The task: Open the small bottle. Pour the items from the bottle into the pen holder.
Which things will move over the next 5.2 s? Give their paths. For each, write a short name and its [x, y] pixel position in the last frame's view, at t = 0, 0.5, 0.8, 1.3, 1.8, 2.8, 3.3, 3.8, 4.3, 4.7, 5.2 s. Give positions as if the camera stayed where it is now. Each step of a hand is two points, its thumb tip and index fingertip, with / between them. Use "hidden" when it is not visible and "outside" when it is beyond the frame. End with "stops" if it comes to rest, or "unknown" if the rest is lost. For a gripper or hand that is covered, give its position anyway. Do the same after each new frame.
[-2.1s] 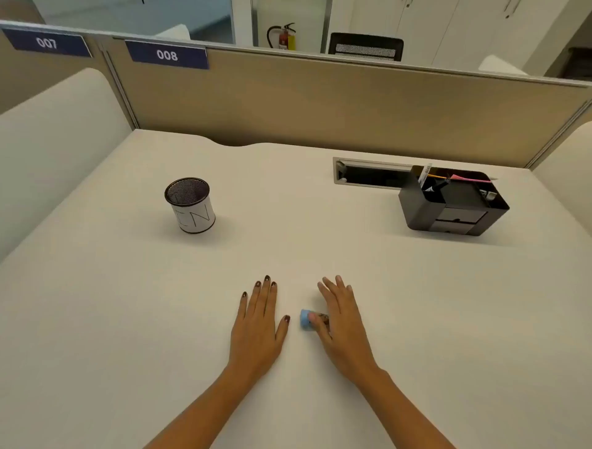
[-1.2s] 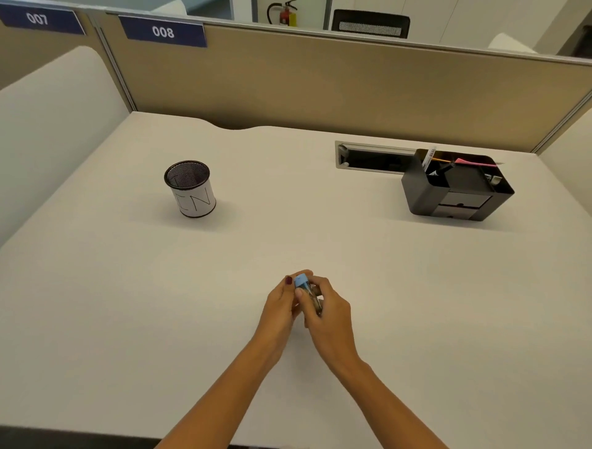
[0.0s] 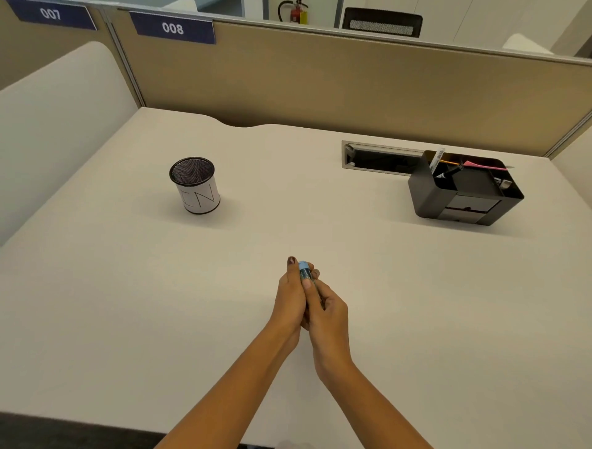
small clear bottle: [308, 280] [310, 282] [309, 274] [339, 267] [353, 264] [235, 162] [214, 154] [203, 153] stops
blue bottle cap: [303, 267] [299, 253] [297, 244] [296, 272] [308, 301] [302, 297] stops
small orange-brown bits: hidden [311, 285] [310, 279] hidden hidden [243, 168] [218, 164] [208, 165] [196, 179] [194, 185] [194, 185]
left hand: [296, 256]/[320, 273] [292, 244]/[316, 258] [287, 236]/[310, 242] [303, 276]/[297, 264] [316, 308]/[310, 287] [204, 199]/[170, 189] [212, 194]/[174, 176] stops
right hand: [307, 280]/[294, 281] [300, 273]/[299, 261] [299, 268]/[302, 254] [333, 264]/[336, 257] [346, 262]/[351, 255] [244, 163]/[243, 164] [217, 149]/[234, 151] [204, 151]/[223, 141] [202, 154]/[218, 138] stops

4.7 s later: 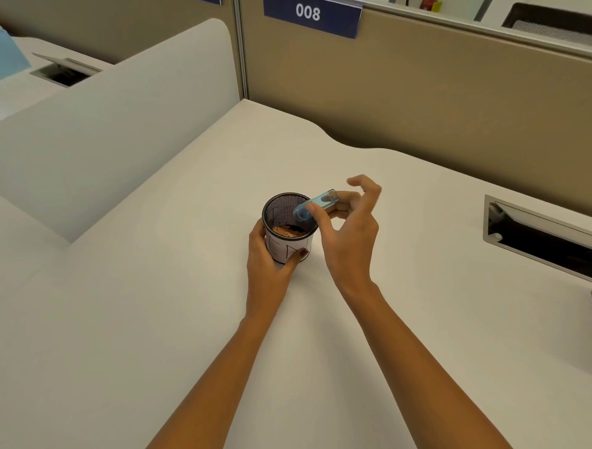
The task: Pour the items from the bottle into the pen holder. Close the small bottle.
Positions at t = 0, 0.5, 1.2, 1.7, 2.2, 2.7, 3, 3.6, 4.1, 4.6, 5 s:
small clear bottle: [316, 206] [320, 205] [421, 309] outside outside outside outside outside outside outside outside
left hand: [305, 249]/[267, 216] [304, 249]/[268, 215] [318, 305]/[277, 270] outside outside outside outside outside outside outside outside
right hand: [312, 202]/[343, 183] [315, 201]/[345, 186] [431, 306]/[446, 306] outside outside outside outside outside outside outside outside

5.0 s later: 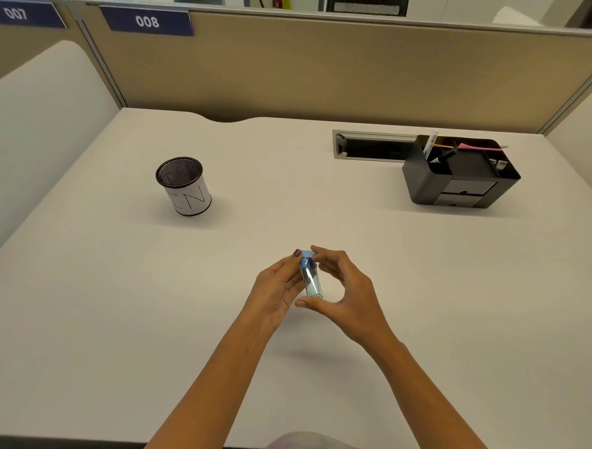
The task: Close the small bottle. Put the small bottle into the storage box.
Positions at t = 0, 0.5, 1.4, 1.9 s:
small clear bottle: [312, 280] [362, 246] [504, 173] [493, 157]
blue bottle cap: [307, 256] [353, 230] [502, 154] [490, 143]
left hand: [301, 253]/[310, 253] [341, 230]/[341, 226] [450, 196]/[442, 166] [450, 197]/[442, 166]
right hand: [296, 301]/[314, 257] [368, 259]/[376, 249] [510, 186]/[523, 181] [494, 163]/[506, 158]

